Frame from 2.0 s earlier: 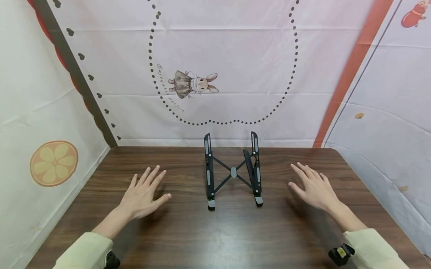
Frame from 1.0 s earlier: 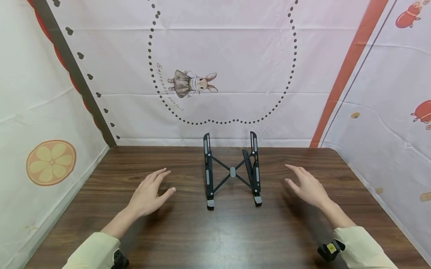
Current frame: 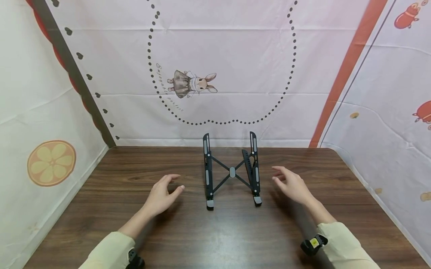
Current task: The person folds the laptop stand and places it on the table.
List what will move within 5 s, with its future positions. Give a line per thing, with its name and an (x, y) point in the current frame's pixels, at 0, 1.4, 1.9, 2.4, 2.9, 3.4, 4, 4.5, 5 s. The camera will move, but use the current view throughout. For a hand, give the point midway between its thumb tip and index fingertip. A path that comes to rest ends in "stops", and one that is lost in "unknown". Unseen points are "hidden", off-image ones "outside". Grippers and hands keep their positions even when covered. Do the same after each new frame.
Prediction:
black folding laptop stand: (232, 172) (232, 172) (232, 172) (233, 172) (232, 172) (228, 172) (221, 170) stops
left hand: (178, 182) (198, 178) (203, 176) (204, 176) (205, 177) (200, 176) (193, 175) stops
right hand: (271, 173) (257, 171) (255, 171) (254, 172) (255, 174) (251, 175) (244, 175) stops

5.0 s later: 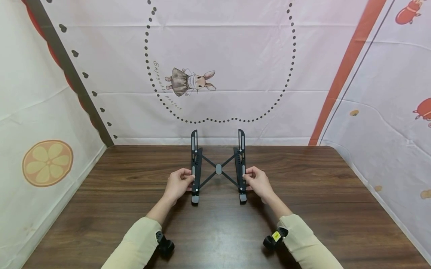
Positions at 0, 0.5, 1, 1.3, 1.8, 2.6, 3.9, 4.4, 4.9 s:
left hand: (191, 176) (191, 176) (193, 175) (194, 175) (197, 175) (200, 176) (206, 177) (209, 177) (211, 177)
right hand: (241, 176) (241, 176) (240, 176) (240, 175) (237, 176) (235, 175) (230, 177) (228, 177) (227, 177)

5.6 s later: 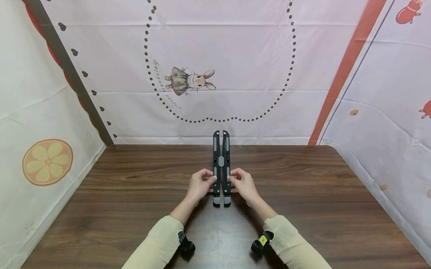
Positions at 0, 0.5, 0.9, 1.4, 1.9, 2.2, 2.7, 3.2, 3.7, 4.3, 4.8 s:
left hand: (213, 177) (215, 178) (216, 177) (217, 177) (217, 177) (217, 177) (216, 178) (217, 182) (219, 191) (222, 196) (221, 195)

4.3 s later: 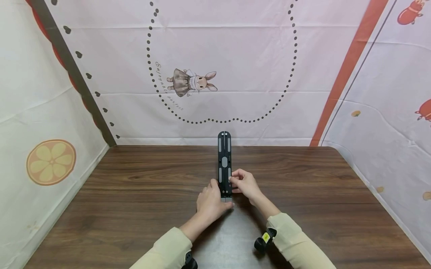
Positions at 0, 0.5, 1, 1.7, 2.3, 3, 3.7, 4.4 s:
left hand: (223, 196) (222, 196) (221, 196) (216, 195) (210, 195) (204, 193) (201, 189) (199, 186)
right hand: (227, 178) (227, 179) (227, 179) (225, 180) (222, 180) (220, 181) (221, 181) (240, 163)

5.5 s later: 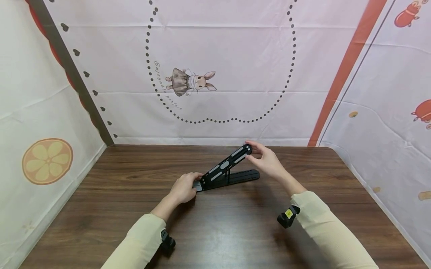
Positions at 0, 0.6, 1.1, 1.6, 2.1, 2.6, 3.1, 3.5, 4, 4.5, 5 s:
left hand: (195, 182) (193, 185) (192, 186) (190, 182) (189, 179) (187, 177) (186, 174) (185, 172) (185, 172) (187, 173) (196, 172)
right hand: (243, 149) (244, 149) (244, 149) (243, 151) (242, 153) (241, 155) (239, 157) stops

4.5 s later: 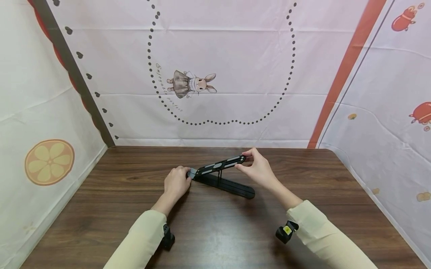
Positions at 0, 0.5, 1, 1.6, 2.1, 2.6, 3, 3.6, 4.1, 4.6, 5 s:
left hand: (188, 174) (196, 173) (199, 172) (199, 170) stops
right hand: (237, 160) (237, 161) (237, 161) (237, 160) (237, 160) (240, 163) (241, 177) (242, 187) (243, 192) (243, 193) (244, 195)

